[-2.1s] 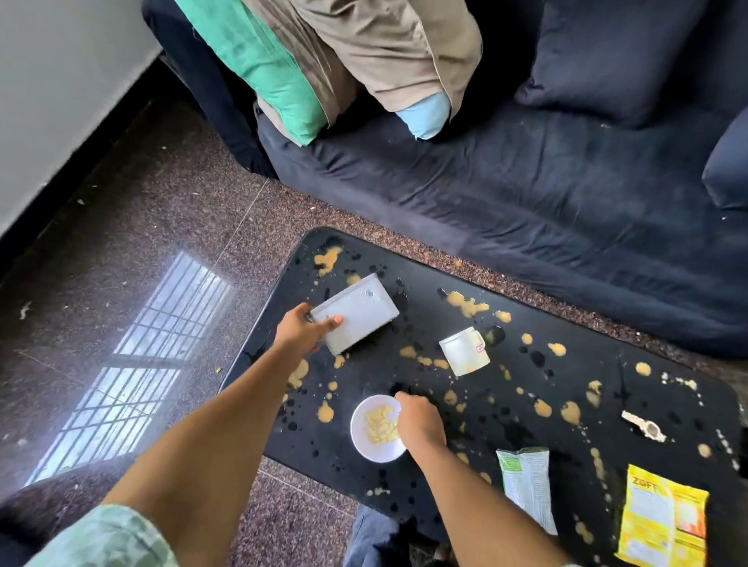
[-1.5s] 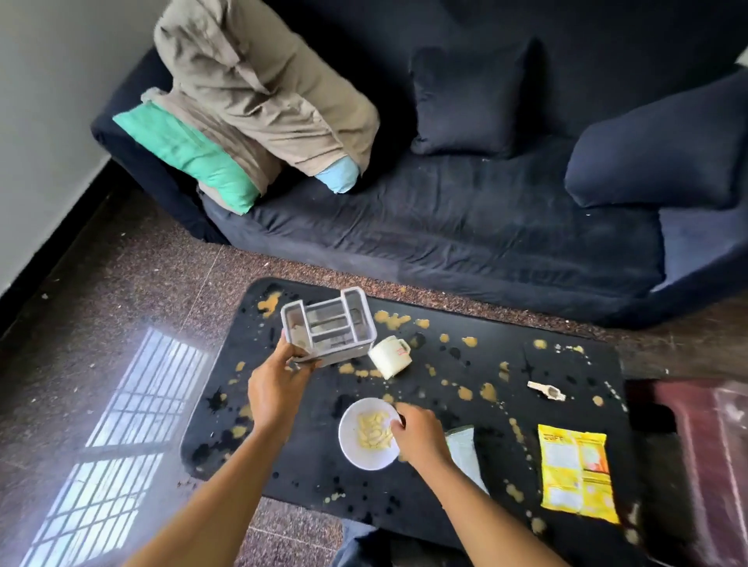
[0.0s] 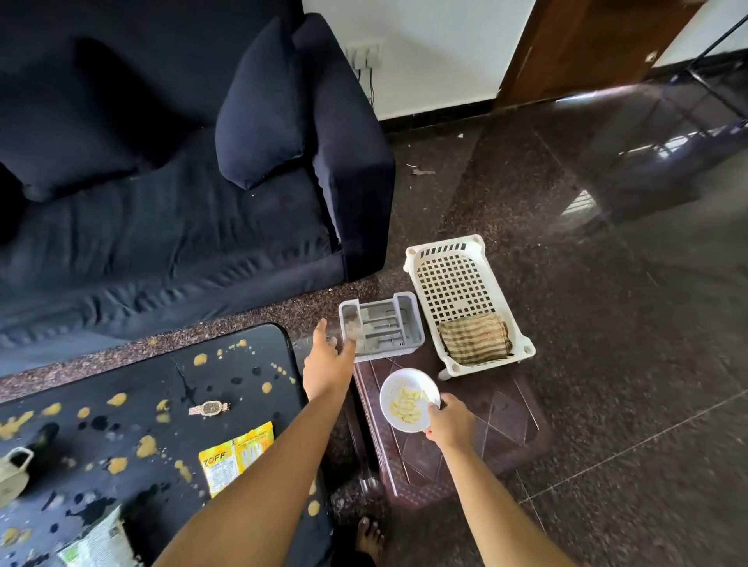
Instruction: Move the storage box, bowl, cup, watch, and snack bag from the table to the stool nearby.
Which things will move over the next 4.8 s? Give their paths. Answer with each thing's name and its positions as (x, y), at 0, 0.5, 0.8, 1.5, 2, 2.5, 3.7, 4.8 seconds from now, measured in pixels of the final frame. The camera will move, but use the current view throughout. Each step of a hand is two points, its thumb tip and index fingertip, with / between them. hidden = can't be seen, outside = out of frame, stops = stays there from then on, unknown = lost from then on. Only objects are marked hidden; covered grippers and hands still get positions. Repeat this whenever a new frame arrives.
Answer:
white bowl with food scraps: (409, 400) (410, 389) (412, 381) stops
white mug: (11, 477) (11, 477) (11, 477) (11, 477) (11, 477) (3, 475) (403, 475) (417, 442)
rose-gold wristwatch: (210, 408) (210, 408) (210, 408) (210, 408) (210, 408) (211, 403) (450, 475) (442, 438)
left hand: (352, 337)/(327, 322) (352, 342)/(348, 321) (353, 341)/(351, 322) (194, 427)/(193, 418) outside outside (403, 512)/(401, 447) (422, 469)/(411, 415)
right hand: (431, 406)/(429, 407) (430, 407)/(423, 405) (429, 403)/(425, 398) (280, 431)/(284, 421) (175, 457)/(177, 431) (203, 410)/(207, 397) (444, 484)/(439, 458) (440, 434)/(440, 412)

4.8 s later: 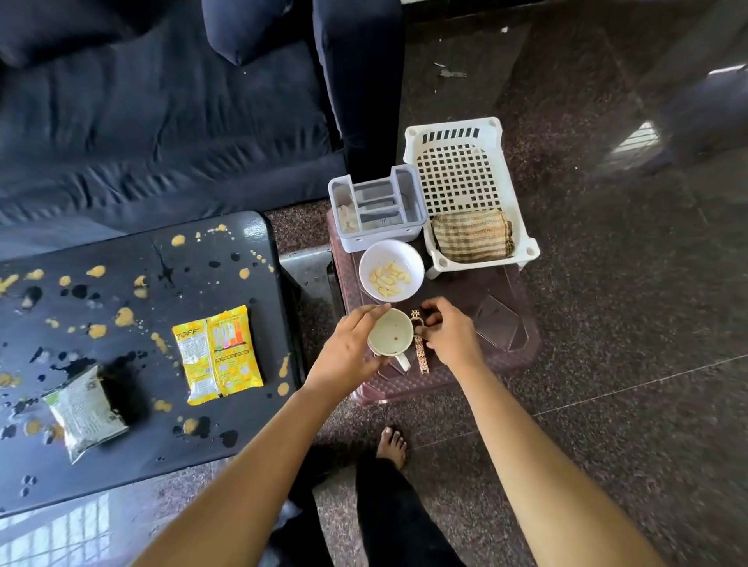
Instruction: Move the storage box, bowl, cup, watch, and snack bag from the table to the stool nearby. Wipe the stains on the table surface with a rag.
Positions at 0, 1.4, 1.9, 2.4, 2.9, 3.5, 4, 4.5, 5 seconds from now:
yellow snack bag: (217, 354) (217, 354) (214, 355) (277, 315) (475, 295) (471, 321) stops
green and white snack bag: (85, 412) (85, 412) (81, 403) (132, 331) (382, 258) (466, 307) (485, 309) (486, 310) (491, 311)
left hand: (390, 358)/(385, 303) (79, 402)/(35, 414) (93, 395)/(64, 401) (156, 328)/(123, 321) (394, 274)/(373, 240) (474, 343)/(463, 290) (480, 316)/(447, 288) (489, 316)/(447, 280) (456, 288)/(454, 252)
right hand: (418, 331)/(420, 310) (216, 353)/(256, 326) (198, 351)/(220, 343) (261, 326)/(261, 303) (505, 322)/(497, 290) (502, 278)/(472, 304) (499, 305)/(512, 292) (501, 303)/(523, 274) (466, 254)/(462, 206)

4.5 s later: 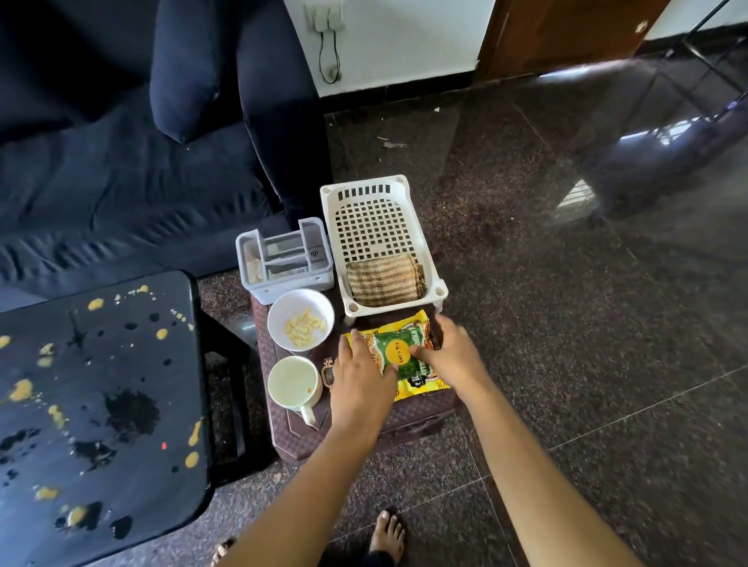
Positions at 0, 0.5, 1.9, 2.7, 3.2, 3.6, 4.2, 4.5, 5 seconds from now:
beige checked rag: (385, 279) (378, 281) (182, 306) (192, 294) (180, 286) (184, 287) (138, 296) (150, 294) (144, 303)
left hand: (391, 357)/(351, 323) (361, 331)/(361, 296) (105, 355)/(97, 315) (121, 360)/(102, 313) (121, 357)/(97, 312) (121, 357)/(95, 312) (121, 356)/(91, 312) stops
right hand: (409, 343)/(434, 313) (380, 298)/(375, 253) (166, 296)/(186, 287) (159, 305)/(170, 275) (144, 295)/(157, 264) (150, 295)/(162, 263) (107, 311)/(107, 280) (116, 304)/(123, 273) (117, 319)/(120, 293)

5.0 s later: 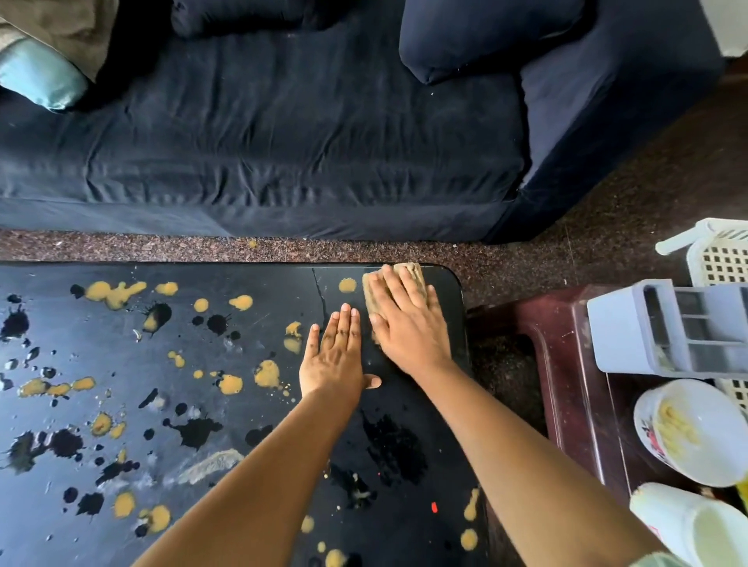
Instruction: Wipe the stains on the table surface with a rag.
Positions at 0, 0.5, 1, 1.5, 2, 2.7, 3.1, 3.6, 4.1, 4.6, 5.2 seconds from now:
beige checked rag: (395, 297) (445, 326) (444, 344) (401, 361) (413, 367) (412, 422) (398, 439) (395, 469) (418, 511) (463, 550) outside
left hand: (379, 368)/(349, 304) (369, 375)/(351, 302) (368, 376)/(351, 303) (368, 375)/(352, 305) (361, 384)/(350, 331) (352, 447)/(344, 392) (351, 448)/(345, 394) (348, 448)/(345, 395) (334, 547)/(314, 483) outside/(288, 522) outside/(285, 526)
right hand: (379, 317)/(379, 280) (425, 337)/(432, 301) (415, 359)/(430, 319) (376, 385)/(382, 343) (390, 395)/(395, 349) (385, 446)/(395, 397) (371, 469)/(377, 417) (371, 509)/(371, 455) (403, 556)/(397, 499) outside/(448, 515) outside/(369, 550)

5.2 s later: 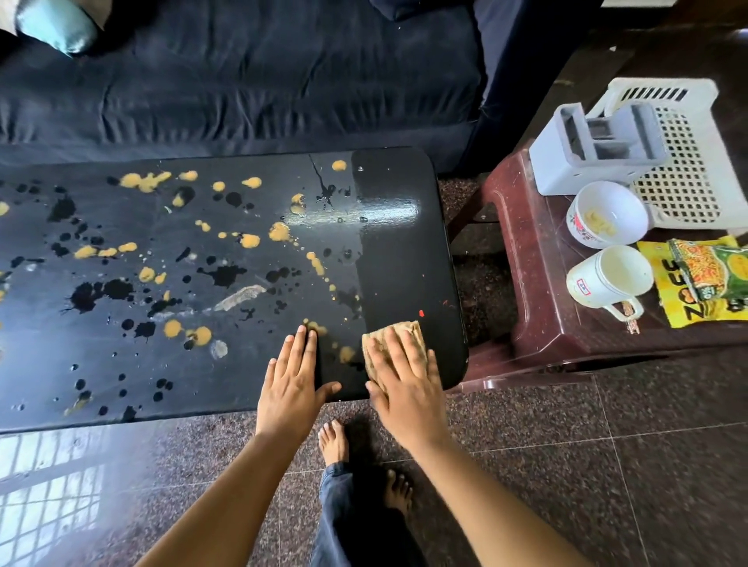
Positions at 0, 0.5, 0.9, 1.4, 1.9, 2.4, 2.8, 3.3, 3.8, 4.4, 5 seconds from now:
beige checked rag: (394, 352) (408, 370) (376, 269) (322, 170) (340, 166) (357, 167) (348, 169) (344, 183) (322, 204) (334, 227) (312, 242)
left hand: (338, 375)/(305, 324) (336, 381)/(302, 348) (287, 275)/(274, 246) (263, 205)/(269, 179) (255, 207)/(268, 177) (259, 210)/(267, 180) (253, 215)/(265, 180) (256, 212)/(264, 179) (281, 235)/(267, 184) (281, 270)/(259, 199) (280, 270)/(260, 200)
right hand: (371, 385)/(372, 342) (386, 394)/(390, 352) (381, 257)/(389, 231) (302, 185)/(307, 160) (330, 180)/(332, 148) (342, 174)/(355, 143) (333, 179)/(343, 146) (322, 195)/(336, 164) (301, 223)/(308, 187) (325, 252)/(322, 214) (290, 263)/(297, 229)

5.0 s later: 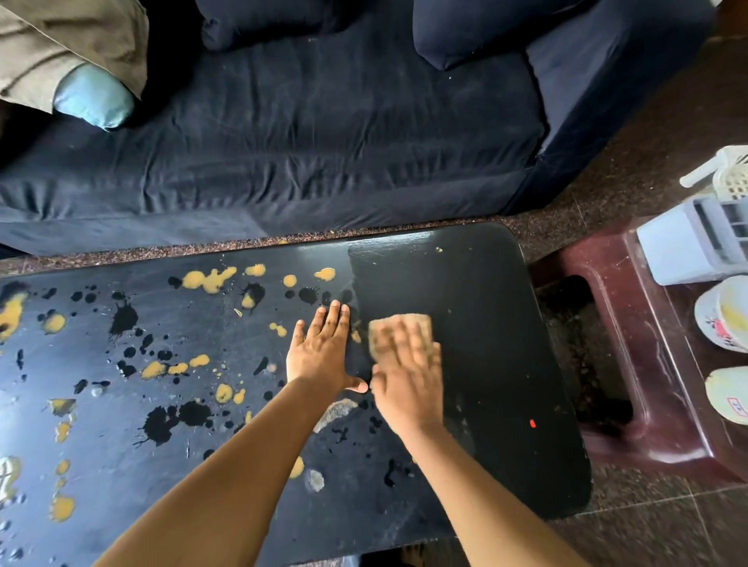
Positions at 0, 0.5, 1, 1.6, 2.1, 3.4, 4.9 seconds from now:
beige checked rag: (401, 344) (405, 370) (430, 382) (429, 423) (409, 458) (450, 496) (361, 263)
left hand: (369, 379)/(340, 299) (368, 379)/(340, 301) (372, 458)/(344, 402) (367, 453)/(343, 399) (367, 452)/(344, 400) (367, 455)/(345, 402) (259, 366)/(199, 302)
right hand: (380, 371)/(382, 329) (398, 409)/(386, 365) (425, 420)/(413, 374) (404, 457)/(408, 405) (398, 507)/(386, 453) (468, 540)/(433, 505) (343, 274)/(353, 238)

